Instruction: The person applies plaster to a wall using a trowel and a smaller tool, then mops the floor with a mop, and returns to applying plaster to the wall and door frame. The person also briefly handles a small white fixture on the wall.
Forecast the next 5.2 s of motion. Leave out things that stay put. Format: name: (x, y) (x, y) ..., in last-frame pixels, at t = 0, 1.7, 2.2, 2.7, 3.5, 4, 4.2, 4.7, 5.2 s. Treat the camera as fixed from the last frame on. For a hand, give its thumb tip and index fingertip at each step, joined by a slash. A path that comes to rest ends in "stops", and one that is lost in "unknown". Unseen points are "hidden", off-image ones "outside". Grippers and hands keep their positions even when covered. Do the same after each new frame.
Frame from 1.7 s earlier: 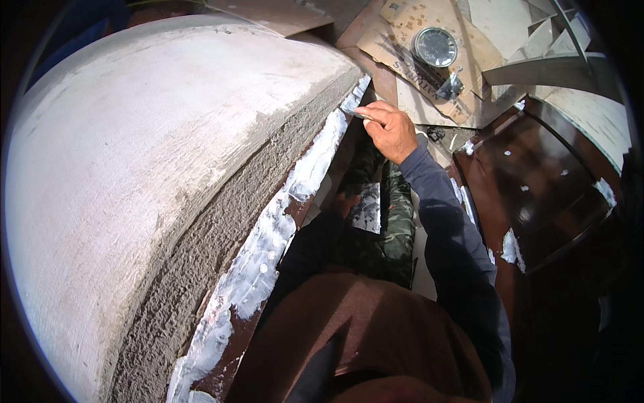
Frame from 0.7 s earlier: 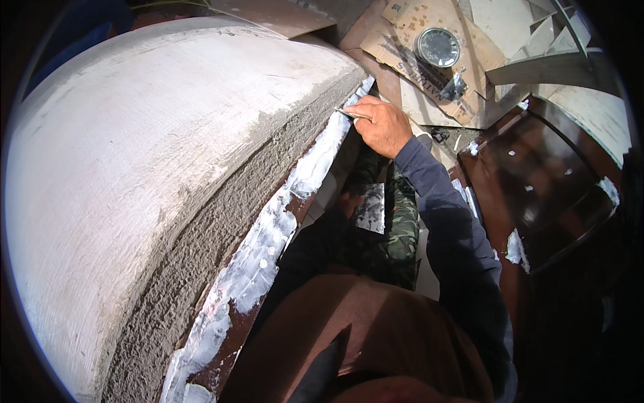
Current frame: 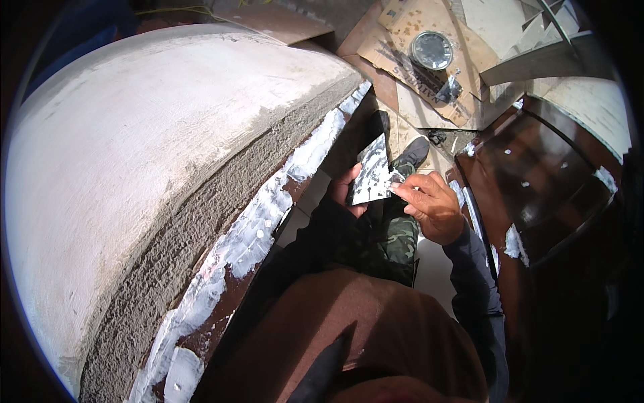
small putty knife: (396, 184) (339, 163) (399, 180) (419, 189) (409, 166) (352, 151) (341, 131) (356, 123) (346, 152)
wide plaster-stained metal scraper: (371, 173) (373, 219) (373, 185) (374, 175) (377, 178) (368, 212) (370, 208) (368, 200) (368, 202)
left hand: (355, 167)/(368, 163) (360, 195)/(355, 176) (359, 175)/(361, 163) (352, 168)/(351, 159) (362, 172)/(358, 161) (353, 202)/(348, 195) (356, 201)/(353, 193) (348, 193)/(348, 186) (353, 192)/(348, 181)
right hand: (412, 204)/(403, 185) (356, 172)/(340, 160) (417, 188)/(401, 180) (434, 199)/(424, 189) (427, 179)/(414, 167) (362, 161)/(352, 146) (347, 137)/(340, 130) (360, 128)/(350, 121) (351, 161)/(339, 144)

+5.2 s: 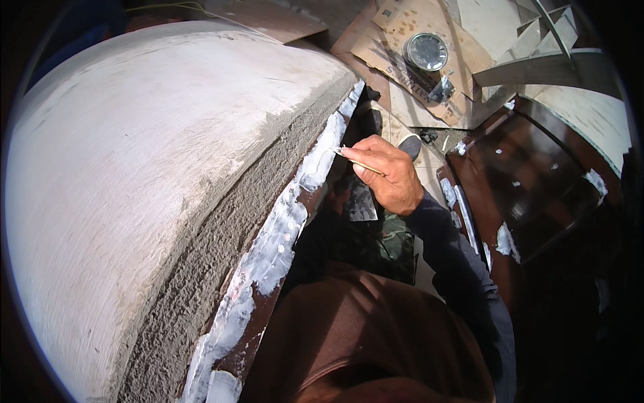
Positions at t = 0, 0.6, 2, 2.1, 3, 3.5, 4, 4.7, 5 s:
small putty knife: (350, 158) (427, 180) (417, 151) (423, 158) outside outside (307, 393) (364, 385) (391, 383)
wide plaster-stained metal scraper: (362, 201) (374, 182) (365, 213) (366, 217) outside (235, 354) (196, 359) (333, 395) (385, 395)
black cloth: (371, 95) (371, 95) (418, 108) (426, 121) outside (351, 374) (255, 323) (186, 241) (174, 223)
left hand: (348, 191)/(342, 180) (358, 180)/(361, 172) (355, 198)/(366, 196) (357, 202)/(369, 199) outside (189, 345)/(200, 346) (167, 354)/(168, 344) (212, 295)/(214, 285) (155, 263)/(153, 252)
right hand: (355, 168)/(343, 151) (437, 184)/(421, 173) (415, 126)/(415, 127) (426, 135)/(426, 136) unknown

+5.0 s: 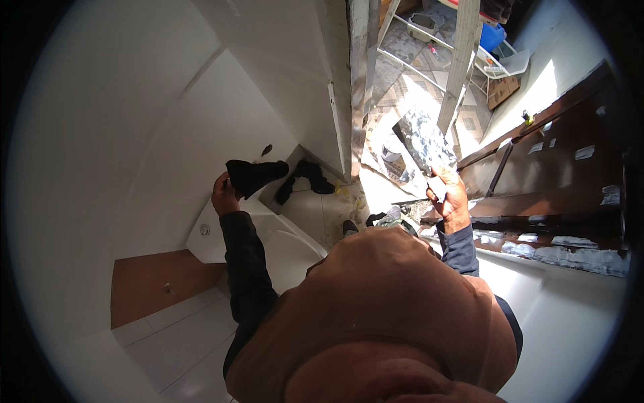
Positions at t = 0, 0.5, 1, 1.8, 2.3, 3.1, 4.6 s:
small putty knife: (437, 188) (439, 186) (435, 180) (451, 127) (450, 120) (461, 128) (431, 157)
wide plaster-stained metal scraper: (424, 141) (431, 143) (425, 132) (424, 89) (426, 87) (429, 91) (396, 148)
black cloth: (252, 175) (105, 168) hidden hidden hidden (516, 187) (516, 187)
left hand: (229, 182)/(230, 177) (116, 239)/(110, 228) (340, 361)/(342, 360) (536, 197)/(526, 209) (565, 199)/(554, 199) (446, 107)/(427, 115) (385, 138)/(388, 132)
right hand: (438, 171)/(433, 168) (442, 166)/(440, 168) (435, 157)/(435, 160) (443, 106)/(440, 111) (444, 104)/(440, 106) (450, 108)/(444, 110) (432, 169)/(430, 154)

